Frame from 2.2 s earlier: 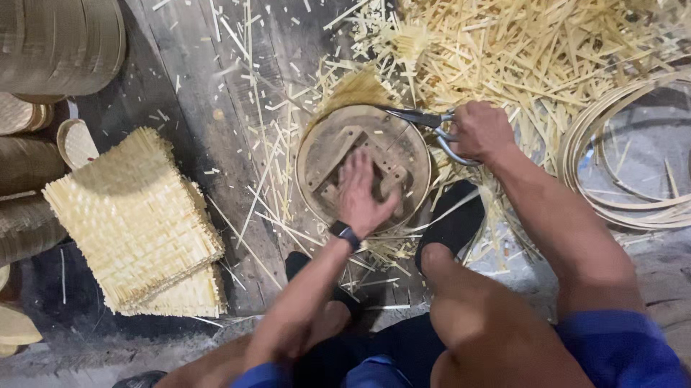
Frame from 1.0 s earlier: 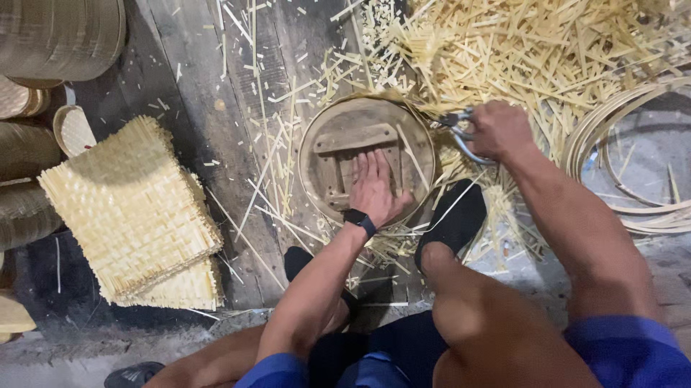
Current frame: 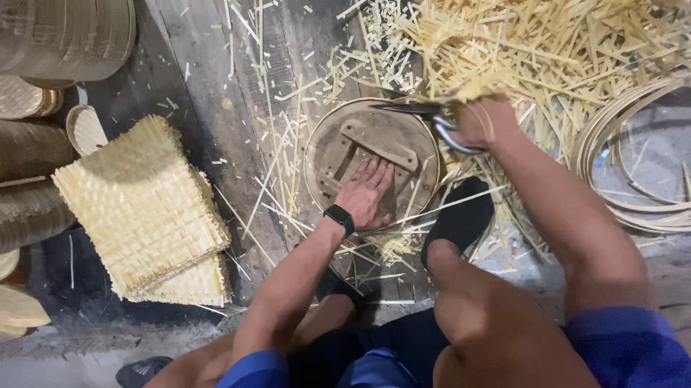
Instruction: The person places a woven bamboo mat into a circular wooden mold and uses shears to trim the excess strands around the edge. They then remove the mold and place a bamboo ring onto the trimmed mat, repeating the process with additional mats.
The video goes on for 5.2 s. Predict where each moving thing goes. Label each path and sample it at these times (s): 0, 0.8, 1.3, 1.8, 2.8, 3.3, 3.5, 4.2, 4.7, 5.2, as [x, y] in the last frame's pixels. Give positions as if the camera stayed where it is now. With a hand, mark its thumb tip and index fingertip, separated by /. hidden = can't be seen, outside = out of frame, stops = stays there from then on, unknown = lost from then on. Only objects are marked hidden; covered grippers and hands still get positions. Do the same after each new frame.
metal shears: [434, 112] [534, 102] stops
round wooden mold: [373, 164] [386, 166] [387, 170] [375, 167] [371, 164] [390, 151] [431, 179] [421, 156] [364, 151] [357, 153]
round woven bamboo tray: hidden hidden [438, 177] [376, 101] [318, 168] [342, 153] [327, 162] hidden hidden hidden
square woven bamboo mat: [141, 205] [141, 205] [141, 205] [141, 205] [141, 205] [141, 205] [141, 205] [141, 205] [141, 205] [137, 221]
left hand: [386, 216]/[388, 163] [399, 108]/[401, 95] [402, 107]/[398, 99] [327, 127]/[320, 126] [341, 201]/[343, 203] [299, 178]/[297, 167] [277, 190]/[282, 188] [367, 138]/[377, 143] [234, 186]/[181, 187] [199, 195]/[205, 201]
right hand: [448, 129]/[470, 121] [485, 137]/[507, 126] [436, 152]/[444, 153] [437, 173]/[444, 172] [398, 176]/[411, 149] [397, 181]/[389, 159] [493, 179]/[464, 143] [477, 147]/[445, 135] [442, 162]/[435, 161] [446, 168]/[440, 177]

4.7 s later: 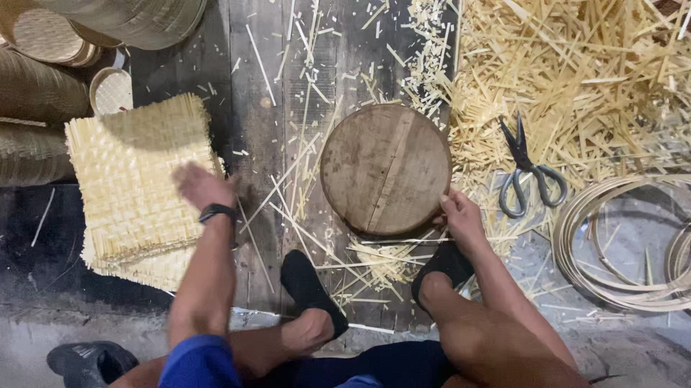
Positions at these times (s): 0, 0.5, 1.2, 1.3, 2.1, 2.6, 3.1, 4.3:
square woven bamboo mat: [145, 178] [141, 176] [239, 137] [242, 135] [247, 126] [96, 211] [45, 192] [391, 158]
left hand: [237, 175]/[184, 160] [203, 172]/[205, 180] [280, 169]/[282, 164] [278, 164]/[279, 164] [237, 187]/[232, 187] [51, 199]/[42, 193] [64, 194]/[73, 197] [329, 174]/[316, 170]
right hand: [443, 198]/[435, 197] [443, 205]/[435, 213] [446, 207]/[439, 214] [446, 208]/[439, 213] [441, 207]/[435, 210] [442, 206]/[437, 211] [448, 208]/[444, 211] [384, 205]/[386, 172]

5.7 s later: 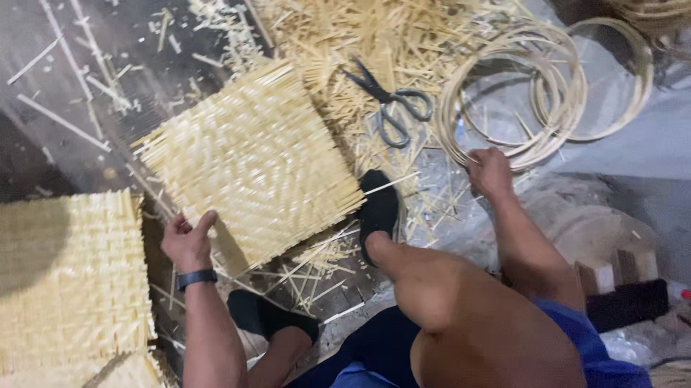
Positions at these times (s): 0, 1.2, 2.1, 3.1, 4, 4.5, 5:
thin bamboo ring: [507, 99] [350, 107] [305, 220] [320, 211] [289, 180] [266, 166] [252, 147]
left hand: [211, 215]/[186, 218] [189, 165]/[228, 136] [224, 209]/[252, 226] [214, 209]/[240, 233] [183, 215]/[214, 240] [143, 195]/[170, 213] [165, 209]/[191, 224]
right hand: [467, 164]/[469, 155] [552, 27]/[542, 74] [254, 214]/[226, 174] [262, 147]/[318, 145] [339, 65]/[337, 87] [354, 79]/[361, 122] [357, 89]/[356, 129]

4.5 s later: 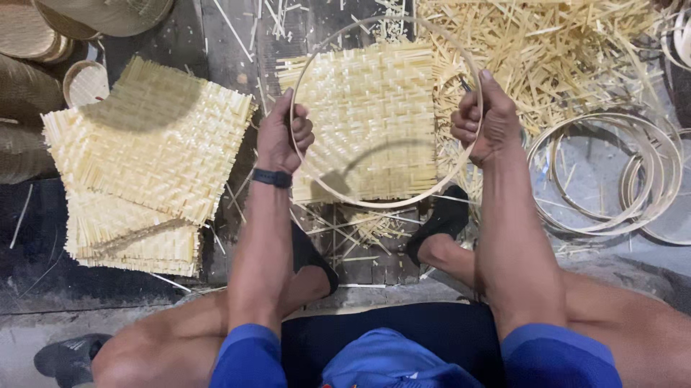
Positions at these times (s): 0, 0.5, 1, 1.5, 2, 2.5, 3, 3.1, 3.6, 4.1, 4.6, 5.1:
square woven bamboo mat: [362, 122] [362, 122] [362, 122] [362, 122] [362, 122] [362, 122] [360, 119] [365, 118] [360, 131] [353, 129] [362, 140] [358, 134]
thin bamboo ring: [385, 111] [380, 93] [360, 100] [358, 125] [362, 125] [361, 127] [361, 128] [367, 126] [362, 131] [352, 133] [361, 142] [358, 136]
left hand: [284, 92]/[295, 115] [285, 116]/[299, 135] [276, 129]/[276, 116] [295, 143]/[288, 134] [301, 142]/[295, 135] [299, 145]/[295, 143] [347, 73]/[341, 61] [345, 66]/[342, 66] [344, 66]/[344, 74] [343, 67]/[338, 81] [344, 75]/[334, 90] [343, 73]/[335, 87]
right hand: [492, 70]/[478, 109] [491, 79]/[471, 114] [445, 97]/[449, 90] [423, 120]/[428, 111] [425, 115]/[429, 112] [421, 125]/[423, 123] [338, 197]/[336, 152] [338, 197]/[337, 156] [364, 72]/[362, 72] [394, 78]/[399, 92] [406, 91]/[407, 121] [398, 69]/[406, 71]

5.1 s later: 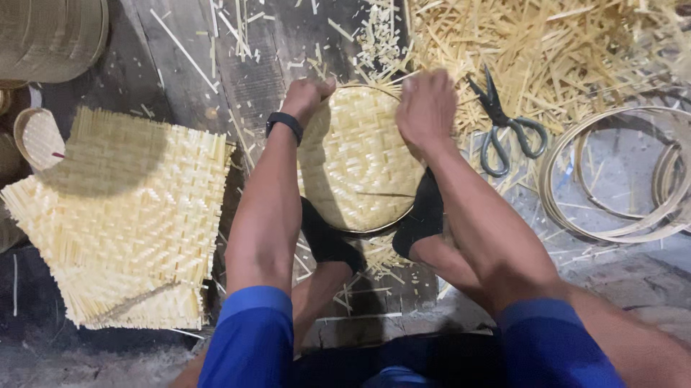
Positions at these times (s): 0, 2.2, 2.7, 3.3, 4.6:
metal shears: [500, 121] [500, 121] [500, 121] [500, 121] [493, 143]
square woven bamboo mat: [360, 157] [352, 160] [352, 167] [412, 225] [389, 81]
thin bamboo ring: [360, 158] [352, 162] [352, 171] [365, 169] [373, 157]
left hand: [333, 81]/[326, 95] [271, 190]/[269, 192] [267, 170]/[281, 169] [304, 170]/[290, 163] [400, 186]/[400, 144]
right hand: [404, 83]/[414, 79] [575, 88]/[602, 54] [422, 141]/[430, 147] [420, 157]/[432, 133] [482, 181]/[489, 175]

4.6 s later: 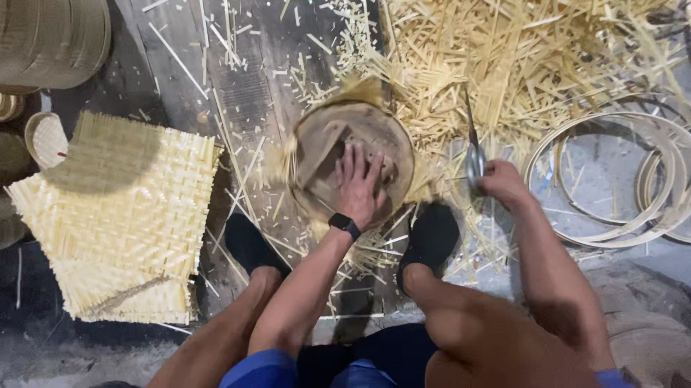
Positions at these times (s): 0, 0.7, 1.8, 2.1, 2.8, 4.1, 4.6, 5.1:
metal shears: [473, 145] [443, 162] [412, 144] [446, 143] [428, 157] [427, 147] [417, 148] [398, 138]
round wooden mold: [352, 164] [347, 166] [348, 171] [343, 173] [352, 178] [347, 179] stops
square woven bamboo mat: [362, 93] [357, 98] [293, 137] [310, 121] [341, 118] [298, 143] [311, 132] [341, 120]
thin bamboo ring: [352, 164] [347, 166] [348, 171] [343, 173] [352, 178] [347, 179] stops
left hand: [381, 191]/[377, 151] [373, 195]/[376, 158] [358, 212]/[378, 182] [371, 201]/[356, 165] [370, 218]/[365, 173] [371, 186]/[336, 153] [382, 197]/[354, 152] [368, 218]/[368, 167]
right hand: [468, 184]/[476, 178] [424, 187]/[437, 198] [418, 142]/[432, 131] [448, 157]/[466, 148] [430, 171]/[448, 153] [430, 154]/[446, 145] [422, 152]/[433, 140] [415, 149]/[428, 136]

